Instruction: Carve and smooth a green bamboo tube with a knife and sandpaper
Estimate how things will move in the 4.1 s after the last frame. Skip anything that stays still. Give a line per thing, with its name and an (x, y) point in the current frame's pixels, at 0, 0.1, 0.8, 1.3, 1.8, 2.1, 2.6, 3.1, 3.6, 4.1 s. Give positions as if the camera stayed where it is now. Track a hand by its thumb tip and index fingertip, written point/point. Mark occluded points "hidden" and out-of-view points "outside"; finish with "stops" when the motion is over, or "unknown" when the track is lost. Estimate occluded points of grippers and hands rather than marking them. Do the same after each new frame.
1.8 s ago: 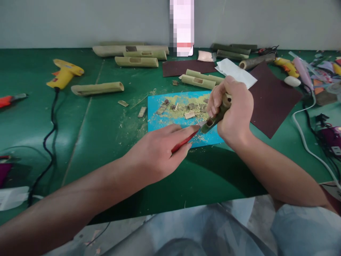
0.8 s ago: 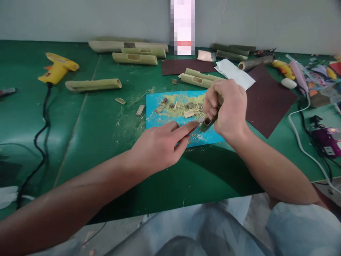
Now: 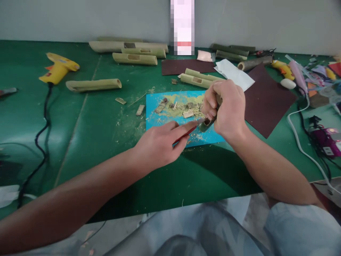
dark green bamboo tube with slot: (210, 119) (211, 119) (211, 116) (216, 109) (214, 117) (215, 114) (222, 107) (228, 103) stops
red-handled carving knife: (186, 134) (184, 133) (182, 129) (181, 124) (185, 127) (181, 131) (178, 118) (165, 111) (166, 119) (166, 119)
left hand: (186, 136)/(196, 123) (186, 135)/(197, 123) (185, 133)/(196, 123) (180, 130)/(186, 114) (184, 131)/(195, 118) (182, 133)/(193, 125) (178, 123)/(187, 108) (165, 116)/(168, 110) (184, 208)/(184, 205) (180, 210)/(180, 214)
right hand: (211, 85)/(219, 109) (211, 85)/(219, 109) (210, 79)/(218, 106) (241, 50)/(234, 88) (234, 56)/(229, 89) (242, 54)/(231, 90) (276, 38)/(240, 88) (272, 56)/(253, 81) (267, 63)/(256, 84) (264, 64)/(254, 84)

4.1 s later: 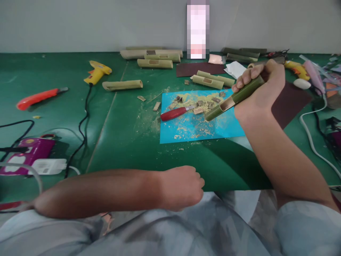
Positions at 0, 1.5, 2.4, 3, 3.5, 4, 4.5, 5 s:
dark green bamboo tube with slot: (234, 99) (218, 125) (218, 119) (217, 119) (217, 117) (212, 110) (202, 103) (202, 124)
small folded sandpaper piece: hidden hidden hidden hidden hidden (193, 66) (172, 107) (175, 119)
left hand: (186, 195)/(186, 198) (227, 90)/(230, 92) (225, 88)/(230, 88) (229, 86)/(232, 87) (229, 83)/(234, 86) (190, 76)/(190, 71) (178, 110)/(177, 107) (179, 115)/(182, 113)
right hand: (268, 62)/(258, 79) (244, 91)/(216, 121) (241, 86)/(216, 115) (238, 85)/(217, 114) (237, 82)/(218, 110) (215, 81)/(223, 96) (220, 101)/(218, 100) (213, 130)/(206, 123)

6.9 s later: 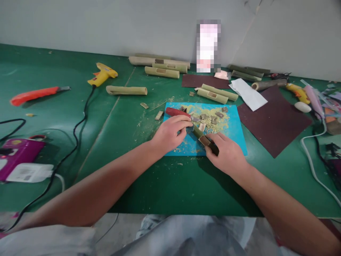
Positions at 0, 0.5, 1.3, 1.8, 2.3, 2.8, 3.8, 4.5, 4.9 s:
right hand: (209, 146)/(205, 138) (208, 146)/(204, 139) (206, 146)/(203, 139) (204, 147)/(202, 144) stops

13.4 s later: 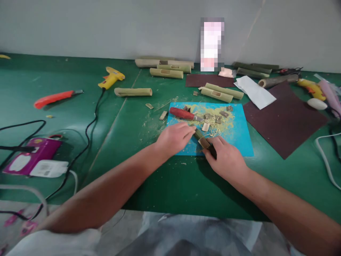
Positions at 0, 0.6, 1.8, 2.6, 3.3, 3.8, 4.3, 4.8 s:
small folded sandpaper piece: (192, 126) (192, 131) (191, 131) (193, 131) (187, 130) (187, 124) (184, 127) (184, 129)
left hand: (197, 137)/(198, 135) (196, 135)/(197, 133) (197, 138)/(198, 135) (196, 139)/(198, 135) (191, 127)/(193, 126) (186, 121)/(190, 123) (191, 126)/(194, 123) (191, 126)/(194, 122)

